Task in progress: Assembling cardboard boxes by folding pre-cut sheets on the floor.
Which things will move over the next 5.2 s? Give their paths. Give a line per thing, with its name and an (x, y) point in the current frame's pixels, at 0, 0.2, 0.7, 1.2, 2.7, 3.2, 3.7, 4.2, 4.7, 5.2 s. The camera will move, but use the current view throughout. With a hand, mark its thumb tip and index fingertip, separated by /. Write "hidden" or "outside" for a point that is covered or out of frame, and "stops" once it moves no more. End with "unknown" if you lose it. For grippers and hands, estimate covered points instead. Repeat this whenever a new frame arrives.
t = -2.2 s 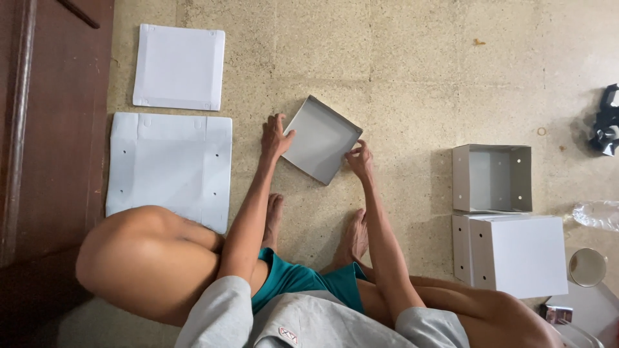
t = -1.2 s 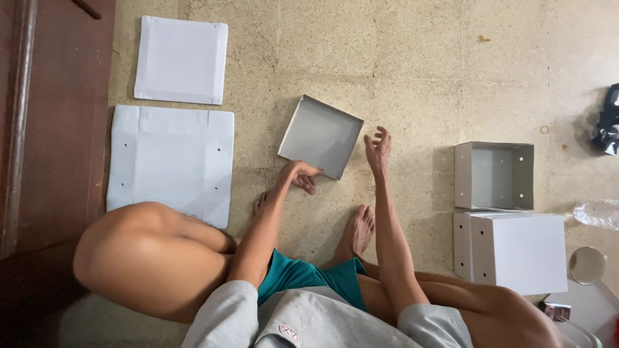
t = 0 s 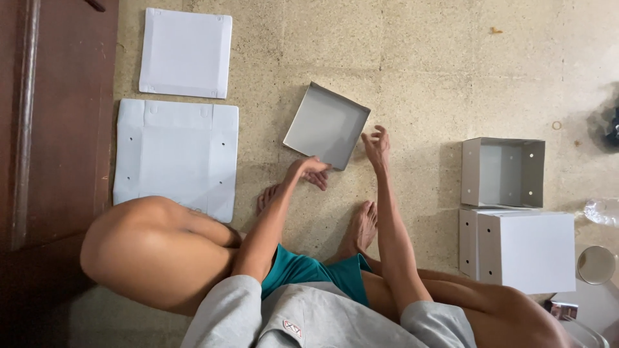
shallow gray cardboard box lid: (327, 127) (330, 127) (331, 131) (327, 136) (327, 136) (327, 139) (344, 143) (328, 143) (332, 131) (334, 134)
left hand: (333, 165)/(325, 176) (315, 130)/(311, 128) (301, 139)/(296, 128) (298, 141)/(291, 131) (300, 137)/(292, 128) (293, 143)/(282, 131) (352, 173)/(343, 179) (297, 142)/(296, 136) (322, 164)/(318, 171) (306, 138)/(298, 126)
right hand: (365, 133)/(378, 126) (358, 142)/(366, 130) (359, 141)/(363, 125) (358, 144)/(361, 132) (361, 140)/(361, 131) (366, 138)/(373, 127) (374, 149)/(385, 150) (358, 145)/(361, 136) (365, 134)/(383, 123) (362, 143)/(366, 129)

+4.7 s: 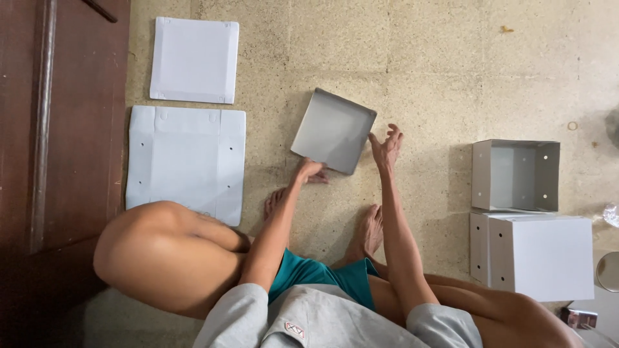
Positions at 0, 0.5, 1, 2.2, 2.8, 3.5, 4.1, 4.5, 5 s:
shallow gray cardboard box lid: (334, 131) (336, 135) (333, 134) (322, 138) (331, 130) (325, 120) (330, 136) (327, 136) (332, 134)
left hand: (324, 164)/(321, 171) (308, 139)/(300, 127) (312, 157)/(308, 156) (293, 146)/(287, 137) (308, 143)/(299, 132) (321, 161)/(319, 150) (303, 142)/(296, 129) (301, 147)/(294, 138) (340, 166)/(338, 170)
right hand: (368, 134)/(386, 122) (364, 143)/(369, 129) (364, 138)/(376, 122) (356, 148)/(359, 133) (360, 147)/(363, 132) (368, 136)/(381, 124) (359, 150)/(362, 132) (360, 146)/(365, 128) (363, 145)/(379, 126)

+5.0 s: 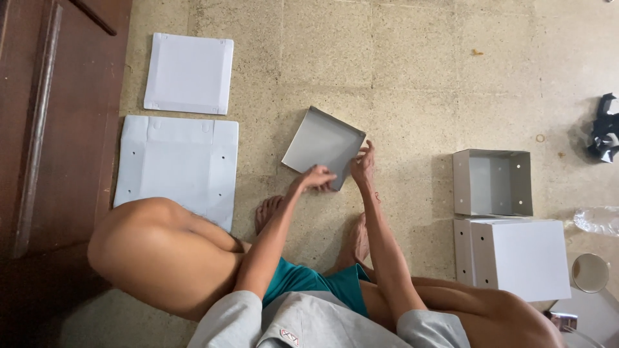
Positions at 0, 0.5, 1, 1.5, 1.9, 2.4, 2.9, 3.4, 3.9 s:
left hand: (332, 178)/(330, 182) (291, 155)/(289, 149) (314, 177)/(301, 172) (298, 158)/(290, 147) (292, 161)/(287, 152) (319, 160)/(313, 158) (298, 161)/(294, 147) (295, 159)/(290, 147) (288, 158)/(286, 152)
right hand: (354, 158)/(369, 140) (346, 160)/(351, 145) (357, 147)/(375, 133) (351, 159)/(357, 146) (350, 159)/(358, 142) (350, 159)/(358, 148) (351, 162)/(353, 146) (351, 162)/(353, 148) (354, 159)/(355, 154)

